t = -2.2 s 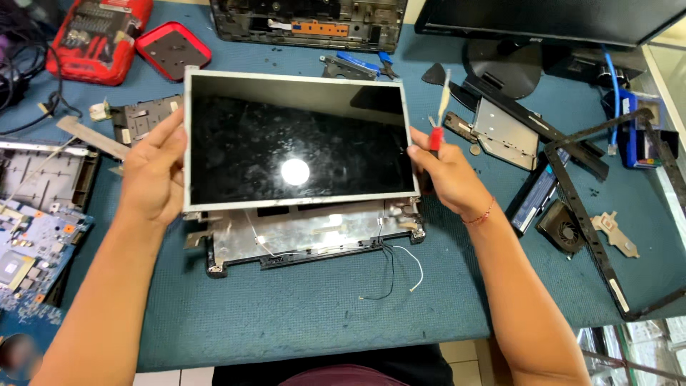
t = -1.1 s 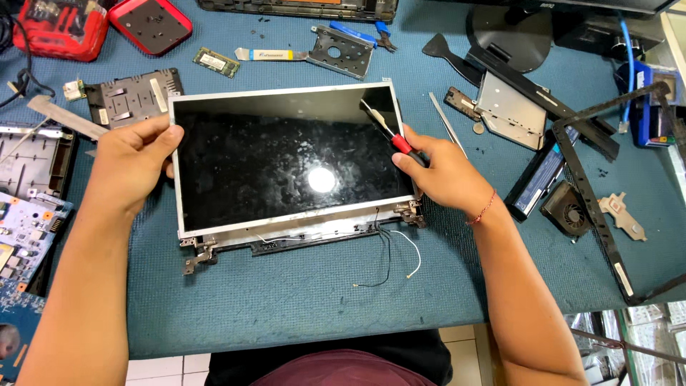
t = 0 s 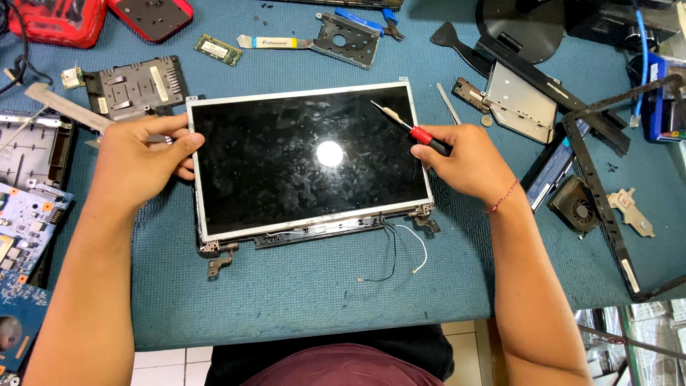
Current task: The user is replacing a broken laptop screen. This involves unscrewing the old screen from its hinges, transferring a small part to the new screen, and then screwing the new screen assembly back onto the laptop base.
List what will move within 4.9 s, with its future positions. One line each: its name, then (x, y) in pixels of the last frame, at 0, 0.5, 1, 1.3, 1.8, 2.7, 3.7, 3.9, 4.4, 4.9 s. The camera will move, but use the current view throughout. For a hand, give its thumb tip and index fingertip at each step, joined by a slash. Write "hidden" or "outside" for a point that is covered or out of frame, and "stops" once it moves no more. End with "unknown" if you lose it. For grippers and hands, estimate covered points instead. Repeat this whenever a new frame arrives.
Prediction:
red and black screwdriver: (420, 135) (417, 138) (425, 127) (423, 130) (430, 123) (396, 114) (375, 89) (379, 88) (378, 108) (378, 90)
left hand: (198, 138)/(197, 121) (197, 142)/(192, 129) (202, 142)/(191, 127) (205, 145)/(193, 122) (211, 144)/(188, 103) (263, 229)/(236, 134) (268, 247)/(319, 168) (269, 240)/(324, 180) (273, 245)/(316, 170) (265, 237)/(314, 173)
right hand: (415, 150)/(412, 144) (409, 156)/(411, 147) (409, 158)/(414, 142) (409, 157)/(414, 148) (413, 156)/(429, 151) (372, 134)/(401, 133) (353, 105)/(380, 106) (358, 101)/(386, 107) (361, 107)/(372, 108) (354, 99)/(378, 107)

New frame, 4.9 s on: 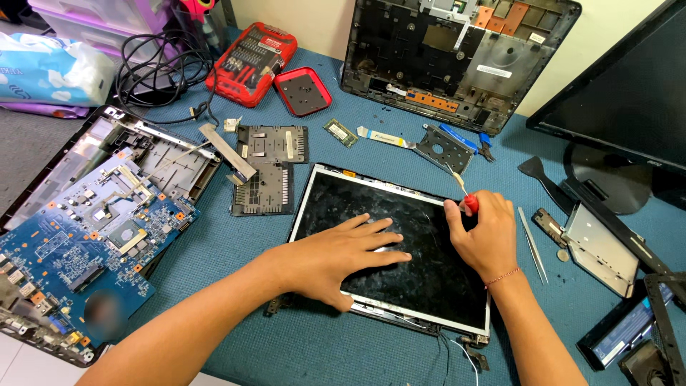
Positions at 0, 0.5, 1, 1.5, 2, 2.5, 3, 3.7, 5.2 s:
red and black screwdriver: (471, 202) (490, 208) (524, 213) (507, 227) (545, 222) (499, 230) (525, 227) stops
left hand: (344, 302)/(405, 260) (364, 297)/(383, 215) (338, 215)/(343, 171) (346, 217)/(350, 177) (346, 218)/(352, 179) (345, 220)/(353, 174) (342, 221)/(349, 175) (423, 290)/(442, 235) (485, 278)/(490, 214)
right hand: (447, 202)/(466, 215) (468, 203)/(487, 224) (488, 219)/(503, 222) (493, 223)/(497, 226) (495, 230)/(541, 237) (489, 232)/(504, 239) (492, 226)/(501, 226) (491, 233)/(523, 241) (496, 239)/(522, 234)

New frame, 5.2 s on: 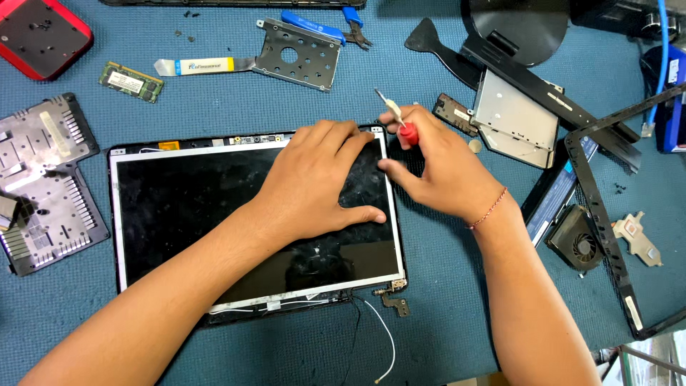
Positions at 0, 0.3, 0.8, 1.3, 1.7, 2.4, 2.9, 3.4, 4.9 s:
silver-framed laptop LCD panel: (255, 222) (252, 222) (257, 214) (258, 214) (256, 217) (266, 221) (250, 229) (242, 233) (260, 231)
black laptop lid cover with antenna wires: (255, 223) (255, 223) (255, 223) (255, 223) (255, 223) (266, 224) (249, 230) (241, 234) (261, 230)
red and black screwdriver: (407, 134) (412, 133) (411, 136) (410, 136) (411, 135) (463, 99) (483, 100) (487, 102) (427, 120)
left hand: (380, 221)/(367, 136) (380, 243)/(379, 149) (356, 303)/(407, 253) (357, 298)/(402, 260) (357, 299)/(401, 263) (327, 132)/(328, 116) (343, 138)/(348, 116) (350, 145)/(353, 125) (315, 146)/(318, 120)
right hand: (382, 166)/(407, 152) (401, 168)/(385, 127) (415, 166)/(411, 154) (411, 166)/(383, 131) (404, 163)/(419, 156) (397, 132)/(445, 125) (425, 150)/(465, 129) (429, 155)/(467, 133) (382, 144)/(417, 149)

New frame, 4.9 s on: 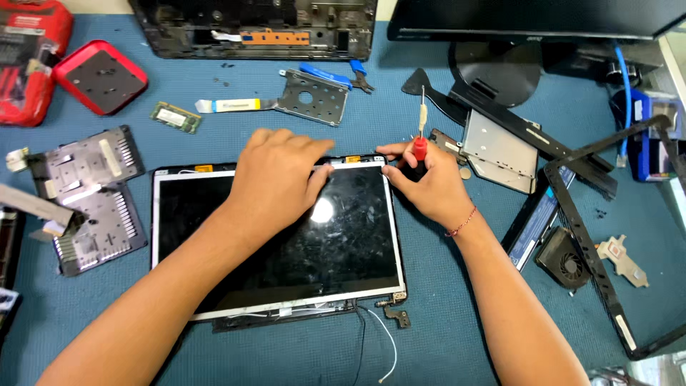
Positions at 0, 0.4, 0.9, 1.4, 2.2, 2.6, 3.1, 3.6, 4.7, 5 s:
silver-framed laptop LCD panel: (277, 241) (280, 251) (263, 249) (234, 250) (233, 241) (232, 241) (231, 244) (227, 256) (253, 242) (263, 225)
black laptop lid cover with antenna wires: (277, 242) (281, 252) (264, 250) (244, 246) (245, 238) (243, 238) (244, 239) (243, 249) (270, 233) (279, 217)
red and black screwdriver: (420, 148) (417, 148) (342, 195) (208, 296) (214, 299) (217, 297) (216, 296) (219, 296) (208, 316) (218, 316)
left hand: (326, 169)/(329, 147) (238, 188)/(234, 157) (167, 306)/(167, 271) (156, 314)/(149, 280) (146, 342)/(155, 285) (142, 343)/(149, 289) (137, 341)/(134, 319) (115, 349)/(116, 342) (129, 353)/(126, 315) (147, 296)/(142, 266)
right hand: (383, 168)/(413, 172) (379, 169)/(407, 173) (325, 207)/(344, 208) (196, 340)/(211, 304) (200, 338)/(220, 307) (204, 325)/(223, 305) (203, 326)/(223, 305) (209, 328)/(225, 305) (201, 328)/(208, 317) (205, 306)/(215, 308)

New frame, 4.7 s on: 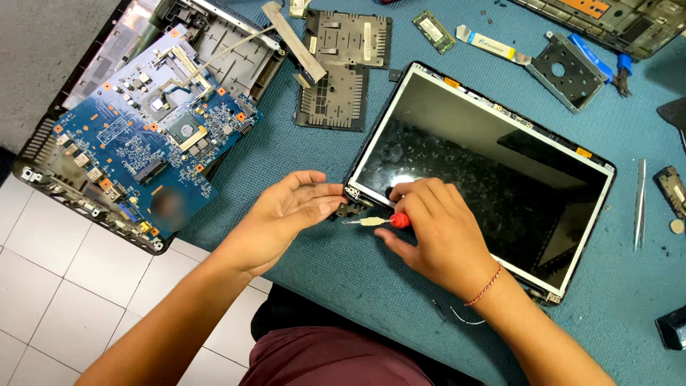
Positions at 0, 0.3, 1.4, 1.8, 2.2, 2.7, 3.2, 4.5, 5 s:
silver-framed laptop LCD panel: (479, 180) (490, 170) (493, 169) (491, 177) (493, 187) (493, 189) (497, 188) (500, 182) (500, 182)
black laptop lid cover with antenna wires: (479, 181) (490, 171) (493, 170) (491, 178) (493, 188) (493, 190) (497, 189) (500, 184) (500, 184)
red and black screwdriver: (399, 220) (415, 224) (412, 242) (405, 249) (404, 257) (437, 208) (519, 200) outside outside
tiny black screw: hidden hidden hidden hidden hidden hidden hidden outside (680, 242)
left hand: (327, 211)/(327, 182) (351, 176)/(348, 150) (356, 181)/(354, 155) (356, 198)/(358, 164) (370, 205)/(371, 181) (365, 201)/(364, 152) (370, 190)/(366, 138) (352, 175)/(355, 146) (363, 182)/(366, 161)
right hand: (384, 226)/(403, 220) (405, 210)/(419, 216) (408, 227)/(417, 230) (400, 230)/(409, 234) (407, 231)/(416, 244) (432, 224)/(446, 223) (528, 239)/(520, 216) outside outside

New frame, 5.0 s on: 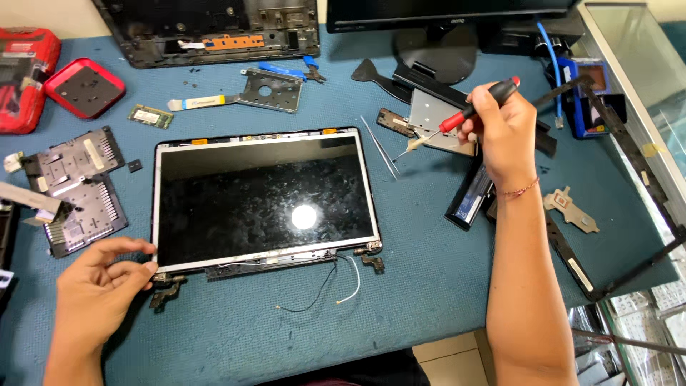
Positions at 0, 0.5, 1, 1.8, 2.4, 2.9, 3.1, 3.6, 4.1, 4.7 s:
red and black screwdriver: (452, 121) (241, 191) (192, 202) (194, 205) (188, 208) (189, 207) (186, 209) (184, 222) (120, 251) (104, 262)
tiny black screw: (393, 161) (190, 247) (142, 253) (141, 253) (136, 255) (133, 252) (132, 253) (144, 280) (97, 294) (93, 297)
left hand: (152, 267)/(141, 250) (137, 269)/(149, 250) (139, 259)/(151, 250) (135, 255)/(142, 247) (133, 258)/(137, 246) (134, 258)/(137, 244) (135, 260)/(134, 245) (141, 270)/(132, 239) (142, 274)/(130, 241) (141, 272)/(128, 242)
right hand: (476, 91)/(471, 105) (253, 161)/(249, 166) (203, 173)/(203, 177) (207, 178)/(206, 178) (201, 182)/(201, 182) (206, 183)/(205, 181) (203, 185)/(203, 183) (193, 185)/(194, 193) (113, 232)/(127, 216) (89, 254)/(103, 232)

